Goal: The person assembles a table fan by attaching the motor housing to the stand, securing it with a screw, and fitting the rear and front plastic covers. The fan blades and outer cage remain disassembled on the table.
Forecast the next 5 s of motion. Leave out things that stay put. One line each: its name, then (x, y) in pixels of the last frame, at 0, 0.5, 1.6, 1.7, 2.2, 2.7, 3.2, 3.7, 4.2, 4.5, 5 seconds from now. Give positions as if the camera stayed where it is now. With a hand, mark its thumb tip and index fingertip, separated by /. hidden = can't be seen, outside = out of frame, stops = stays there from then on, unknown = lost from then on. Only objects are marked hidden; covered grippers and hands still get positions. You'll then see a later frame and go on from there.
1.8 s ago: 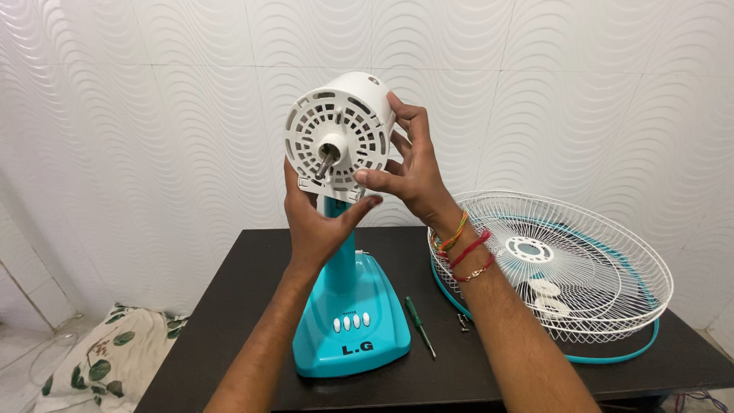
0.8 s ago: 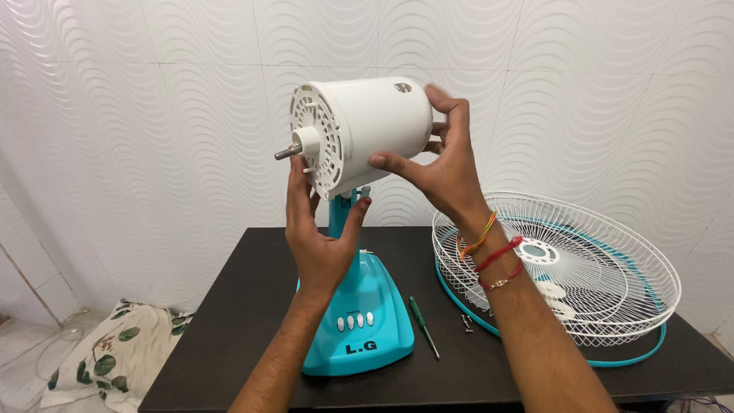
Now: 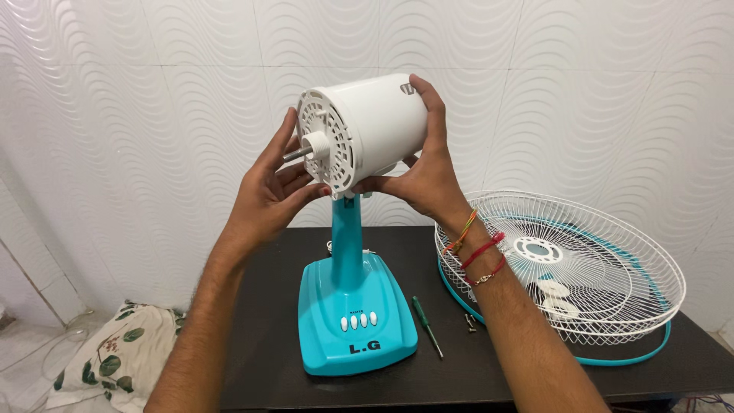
teal table fan body with white motor housing: (346, 208) (341, 209) (333, 213) (333, 213) (333, 213) (315, 214) (331, 220) (337, 219) (323, 200) (301, 201) (312, 263)
left hand: (323, 190)/(291, 109) (331, 194)/(285, 120) (341, 254)/(318, 212) (343, 254)/(320, 217) (308, 214)/(231, 156) (297, 160)/(274, 130) (332, 266)/(284, 225) (369, 206)/(335, 191) (341, 195)/(327, 179) (311, 216)/(317, 182) (299, 286)/(324, 265)
right hand: (352, 192)/(409, 79) (350, 193)/(400, 77) (352, 284)/(392, 215) (343, 314)/(371, 252) (330, 318)/(349, 277) (322, 212)/(339, 167) (361, 253)/(376, 215) (347, 210)/(349, 93) (354, 186)/(356, 75) (354, 222)/(406, 114) (363, 301)/(431, 222)

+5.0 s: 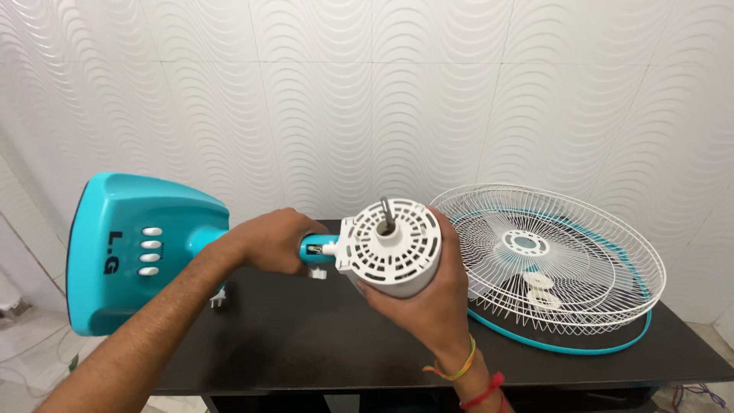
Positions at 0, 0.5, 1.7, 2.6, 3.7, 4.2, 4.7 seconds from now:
teal table fan body with white motor housing: (312, 249) (321, 276) (326, 302) (326, 302) (324, 197) (329, 209) (323, 215)
left hand: (300, 273)/(325, 253) (286, 299)/(306, 289) (288, 324)/(309, 318) (310, 329)/(329, 301) (345, 213)/(340, 173) (352, 206)/(335, 210) (348, 211)/(330, 205)
right hand: (360, 286)/(425, 209) (374, 309)/(432, 250) (379, 321)/(434, 260) (383, 320)/(438, 259) (383, 192)/(364, 63) (358, 176)/(300, 80) (357, 159)/(282, 97)

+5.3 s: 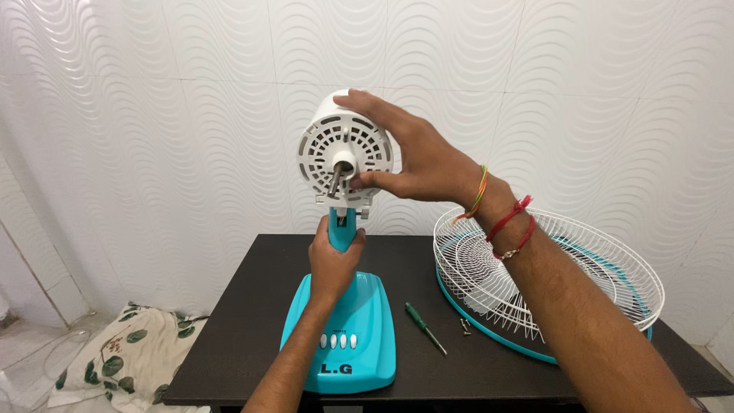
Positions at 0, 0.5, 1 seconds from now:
right hand: (356, 191)/(337, 101) (363, 184)/(338, 100) (374, 185)/(359, 104)

